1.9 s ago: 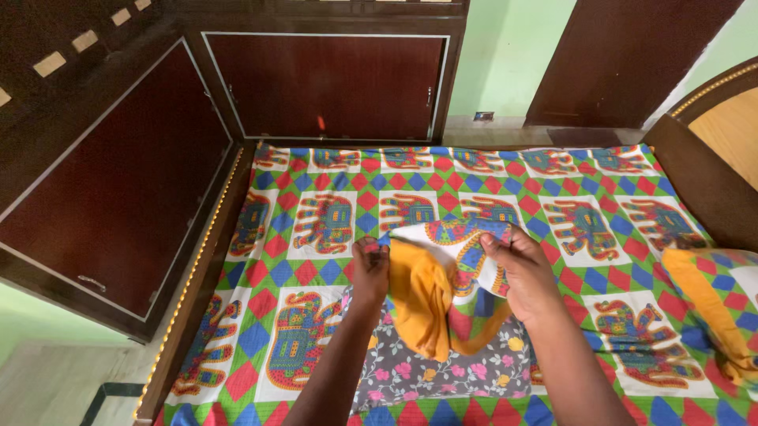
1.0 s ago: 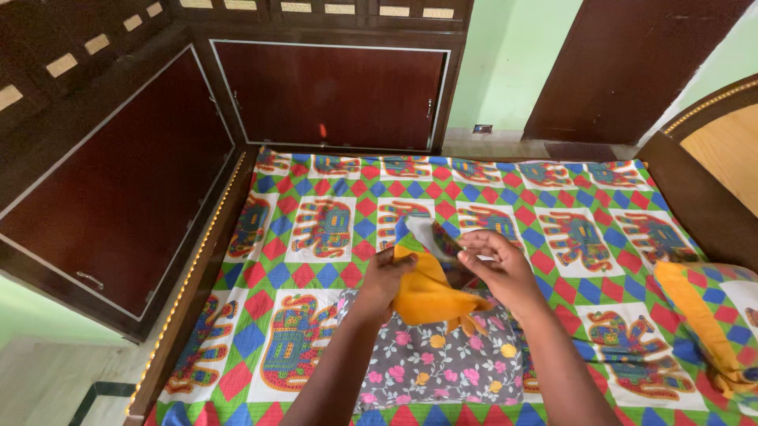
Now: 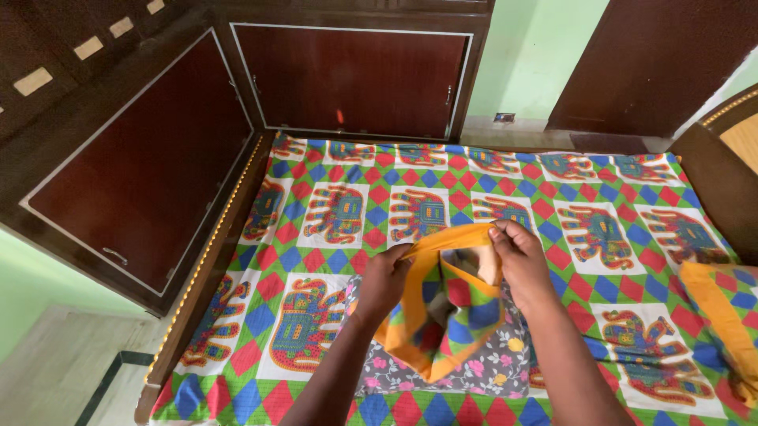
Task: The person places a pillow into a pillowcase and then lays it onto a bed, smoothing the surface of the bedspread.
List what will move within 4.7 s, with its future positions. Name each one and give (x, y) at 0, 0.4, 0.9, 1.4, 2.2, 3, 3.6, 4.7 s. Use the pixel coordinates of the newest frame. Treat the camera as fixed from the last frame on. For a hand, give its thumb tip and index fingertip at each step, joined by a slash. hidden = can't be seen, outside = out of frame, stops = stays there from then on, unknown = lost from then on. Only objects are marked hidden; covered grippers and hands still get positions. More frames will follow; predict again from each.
elephant-print pillowcase with yellow border: (445, 298) (447, 297) (442, 292) (428, 288) (380, 312) (371, 284) (364, 287) (339, 294)
left hand: (411, 258)/(412, 247) (394, 237)/(403, 222) (392, 255)/(395, 234) (349, 235)/(354, 225) (363, 261)/(367, 237) (296, 289)/(292, 284) (257, 309)/(252, 298) (269, 380)/(244, 360)
right hand: (493, 232)/(485, 233) (473, 251)/(475, 232) (492, 222)/(489, 218) (503, 239)/(506, 237) (405, 249)/(392, 236) (452, 206)/(446, 193) (454, 218)/(439, 207) (382, 213)/(368, 203)

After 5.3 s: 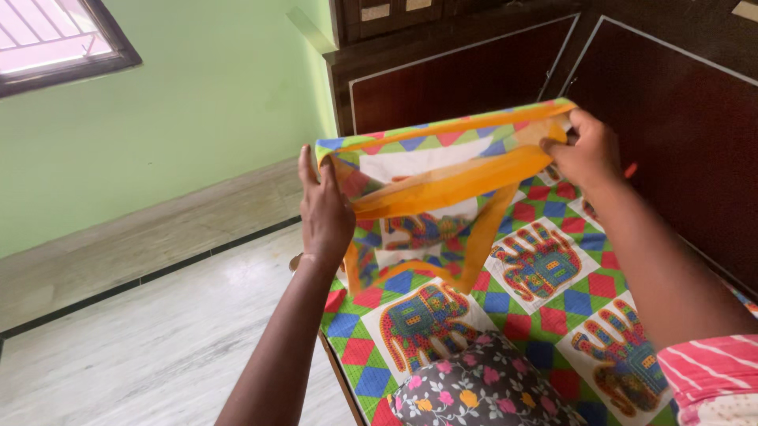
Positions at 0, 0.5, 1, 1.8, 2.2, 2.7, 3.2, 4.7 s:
elephant-print pillowcase with yellow border: (436, 195) (436, 248) (421, 278) (419, 283) (420, 286) (424, 298) (424, 297) (428, 307)
gray floral pillow: (486, 391) (486, 391) (486, 391) (486, 391) (486, 391) (486, 391) (486, 391) (523, 415)
left hand: (333, 196)/(324, 155) (365, 258)/(364, 257) (379, 333)/(382, 325) (404, 364)/(395, 342) (403, 373)/(399, 359) (408, 395)/(408, 384) (403, 399)/(405, 383) (426, 425)/(433, 404)
right hand: (544, 141)/(550, 123) (515, 236)/(518, 229) (522, 307)/(502, 289) (492, 330)/(492, 310) (500, 318)/(496, 312) (526, 353)/(520, 343) (502, 348)/(502, 338) (476, 371)/(477, 356)

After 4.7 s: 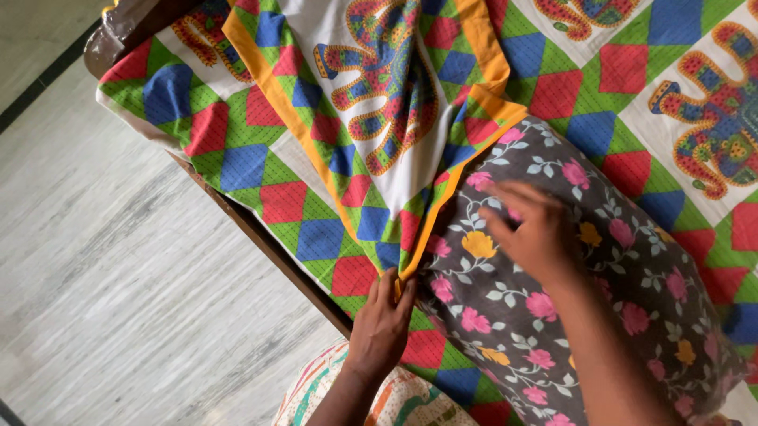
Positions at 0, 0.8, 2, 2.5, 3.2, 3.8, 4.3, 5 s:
elephant-print pillowcase with yellow border: (379, 106) (384, 77) (424, 106) (412, 109) (403, 129) (412, 167) (417, 163) (431, 149)
gray floral pillow: (574, 284) (568, 291) (566, 328) (569, 331) (583, 318) (591, 316) (607, 322) (575, 322)
left hand: (402, 307)/(409, 275) (446, 200)/(427, 187) (576, 226)/(587, 213) (436, 272)/(430, 246) (390, 288)/(374, 271) (460, 354)/(458, 334) (455, 340)/(434, 317) (463, 318)/(450, 308)
right hand: (482, 215)/(483, 188) (499, 197)/(553, 157) (541, 200)/(558, 182) (567, 190)/(575, 173) (439, 343)/(435, 273) (473, 276)/(498, 263) (490, 311)/(492, 291) (554, 204)/(577, 200)

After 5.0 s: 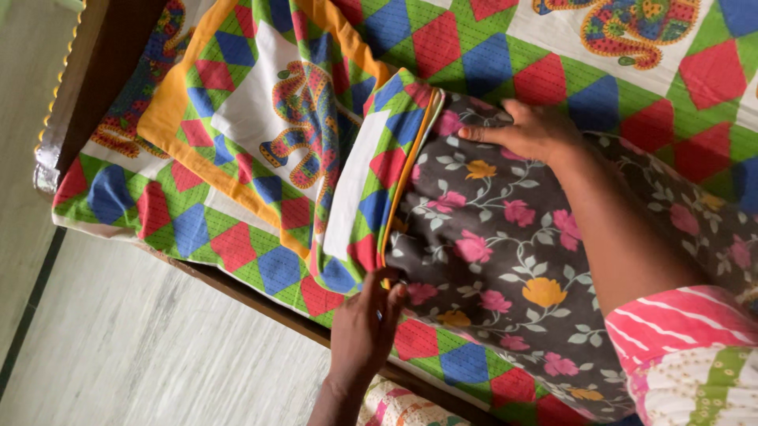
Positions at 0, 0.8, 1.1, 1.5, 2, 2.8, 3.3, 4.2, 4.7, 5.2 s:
elephant-print pillowcase with yellow border: (296, 136) (295, 114) (295, 116) (295, 103) (300, 102) (363, 136) (335, 144) (343, 175) (348, 169) (351, 161)
gray floral pillow: (568, 248) (567, 268) (581, 270) (586, 272) (580, 271) (566, 269) (559, 268) (570, 254) (561, 265) (578, 267)
left hand: (397, 284)/(390, 280) (439, 105)/(423, 103) (452, 97)/(436, 92) (434, 96)/(421, 97) (463, 101)/(455, 104) (536, 176)/(547, 143) (373, 278)/(365, 265) (416, 329)/(405, 314) (419, 332)/(418, 329) (468, 256)/(464, 232)
right hand: (469, 138)/(507, 126) (467, 190)/(497, 130) (472, 207)/(502, 164) (472, 213)/(505, 173) (470, 214)/(493, 168) (499, 169)/(521, 142) (404, 329)/(398, 262) (425, 302)/(428, 258) (541, 205)/(581, 129) (532, 201)/(572, 185)

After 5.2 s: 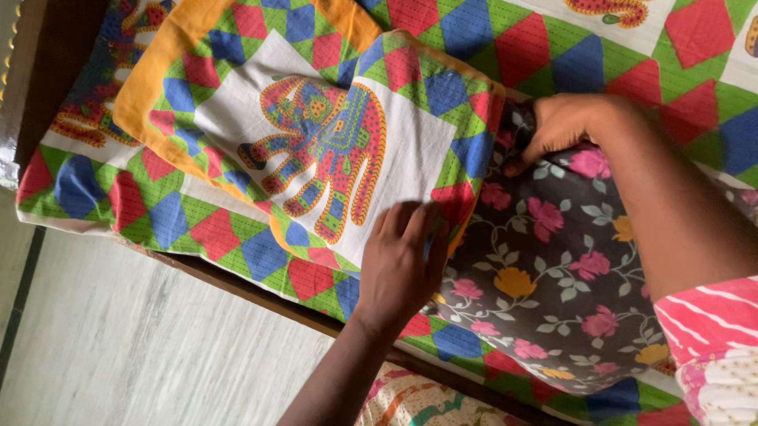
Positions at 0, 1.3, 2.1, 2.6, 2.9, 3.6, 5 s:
elephant-print pillowcase with yellow border: (317, 136) (347, 127) (391, 146) (376, 151) (372, 154) (383, 167) (409, 209)
gray floral pillow: (563, 237) (612, 274) (604, 276) (601, 268) (587, 275) (584, 285) (601, 259)
left hand: (447, 229)/(441, 205) (592, 143)/(577, 150) (562, 231)/(582, 192) (416, 297)/(407, 285) (400, 312)/(378, 293) (397, 300)/(389, 294) (471, 342)/(445, 328)
right hand: (514, 172)/(554, 153) (508, 211)/(519, 175) (529, 210)/(541, 172) (504, 285)/(509, 258) (446, 353)/(450, 298) (445, 297)/(442, 279) (579, 188)/(633, 130)

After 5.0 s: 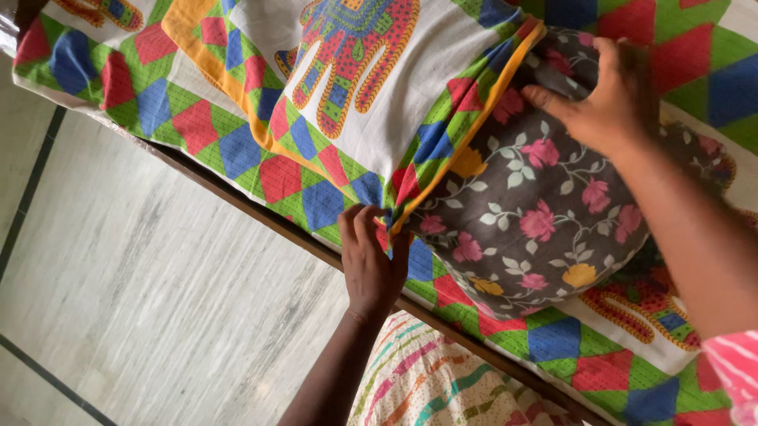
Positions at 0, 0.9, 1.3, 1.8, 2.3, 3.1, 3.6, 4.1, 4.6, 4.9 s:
elephant-print pillowcase with yellow border: (355, 77) (344, 74) (332, 75) (347, 76) (385, 79) (398, 85) (402, 89) (390, 96) (391, 86) (406, 73)
gray floral pillow: (551, 178) (543, 185) (544, 195) (550, 227) (533, 237) (543, 214) (560, 206) (586, 198) (613, 207) (578, 220)
left hand: (404, 229)/(378, 207) (452, 146)/(463, 89) (497, 46)/outside (625, 57)/(602, 63) (622, 164)/(616, 150) (393, 235)/(379, 224) (401, 252)/(397, 261) (444, 296)/(441, 305) (486, 278)/(471, 269) (520, 258)/(520, 213)
right hand: (538, 99)/(597, 37) (535, 113)/(601, 66) (509, 146)/(591, 120) (499, 160)/(567, 135) (531, 156)/(563, 130) (440, 263)/(460, 246) (454, 245)/(439, 218) (451, 224)/(464, 192) (563, 248)/(562, 254) (599, 161)/(661, 117)

